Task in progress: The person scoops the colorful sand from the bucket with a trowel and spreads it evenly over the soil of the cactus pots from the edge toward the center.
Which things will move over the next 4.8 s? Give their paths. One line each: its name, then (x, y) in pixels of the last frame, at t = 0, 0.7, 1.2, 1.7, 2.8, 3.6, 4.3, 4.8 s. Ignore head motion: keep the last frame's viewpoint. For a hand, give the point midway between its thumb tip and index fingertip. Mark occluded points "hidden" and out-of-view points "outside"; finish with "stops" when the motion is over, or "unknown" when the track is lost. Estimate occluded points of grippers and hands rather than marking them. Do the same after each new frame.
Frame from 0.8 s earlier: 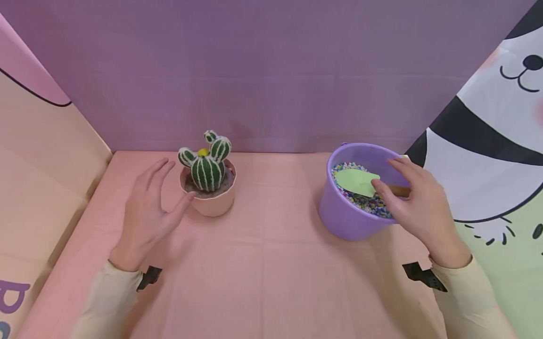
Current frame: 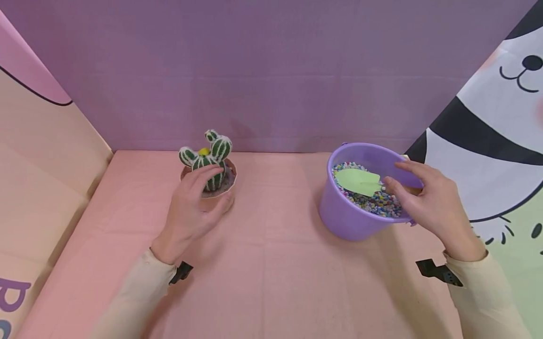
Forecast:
green trowel with wooden handle: (372, 186) (372, 186) (372, 186) (373, 186) (383, 185) (385, 189) (380, 188) (390, 183)
left hand: (239, 182) (280, 185) (301, 190) (316, 196) (348, 187) stops
right hand: (395, 174) (396, 181) (396, 184) (394, 189) (404, 189) (406, 193) (400, 190) (412, 188)

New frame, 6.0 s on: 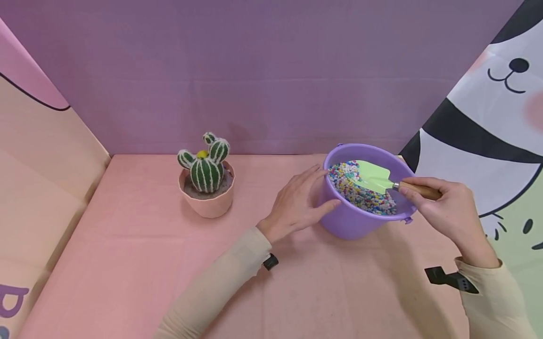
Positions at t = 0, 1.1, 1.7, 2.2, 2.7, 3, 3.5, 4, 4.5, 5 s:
green trowel with wooden handle: (384, 181) (372, 181) (364, 180) (354, 178) (348, 178) (343, 178) (335, 178) (323, 179) (312, 177) (296, 175)
left hand: (341, 185) (317, 183) (303, 185) (284, 186) (266, 184) (255, 185) (233, 185) (210, 184) (199, 181) (204, 180)
right hand: (406, 185) (392, 184) (384, 183) (375, 181) (368, 181) (364, 180) (355, 181) (344, 180) (332, 179) (316, 176)

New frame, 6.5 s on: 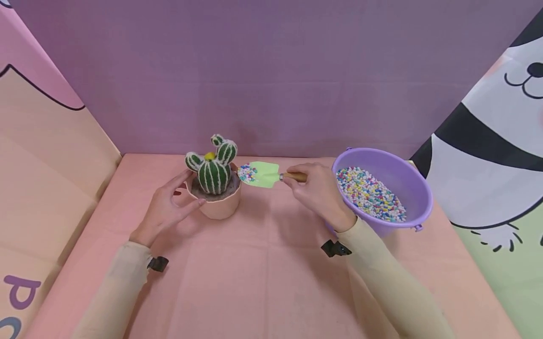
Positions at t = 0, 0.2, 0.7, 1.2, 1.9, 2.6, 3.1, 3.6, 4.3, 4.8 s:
left hand: (211, 183) (212, 184) (214, 185) (216, 187) (218, 186) (220, 189) (220, 188) (223, 191) stops
right hand: (294, 175) (291, 174) (282, 174) (283, 175) stops

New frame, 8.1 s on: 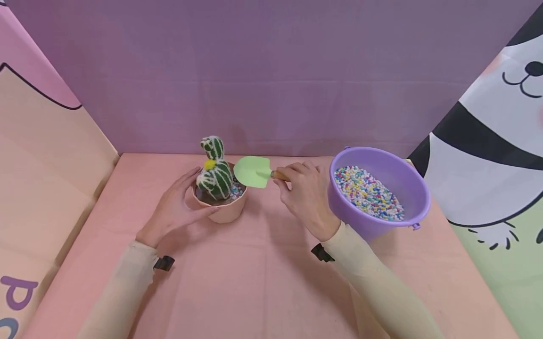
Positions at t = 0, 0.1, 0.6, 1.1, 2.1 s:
green trowel with wooden handle: (265, 173) (265, 173) (267, 174) (273, 171) (298, 168)
left hand: (223, 188) (223, 188) (223, 187) (213, 180) (219, 170)
right hand: (286, 175) (286, 175) (287, 177) (294, 174) (319, 171)

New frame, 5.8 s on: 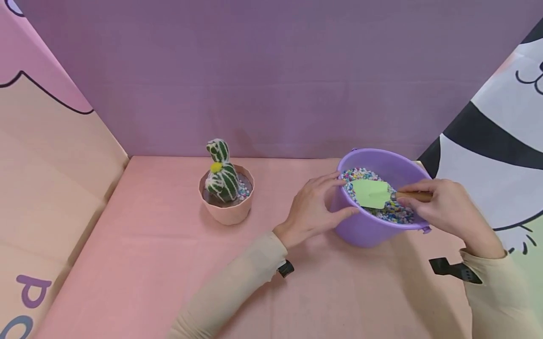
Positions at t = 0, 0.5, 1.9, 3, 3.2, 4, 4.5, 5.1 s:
green trowel with wooden handle: (384, 195) (385, 195) (400, 190) (398, 185) (396, 183) (376, 187) (362, 187) (352, 184)
left hand: (359, 195) (359, 195) (360, 195) (349, 202) (342, 204) (308, 203) (290, 201) (274, 206)
right hand: (402, 196) (404, 197) (424, 193) (422, 188) (420, 189) (398, 190) (385, 190) (374, 186)

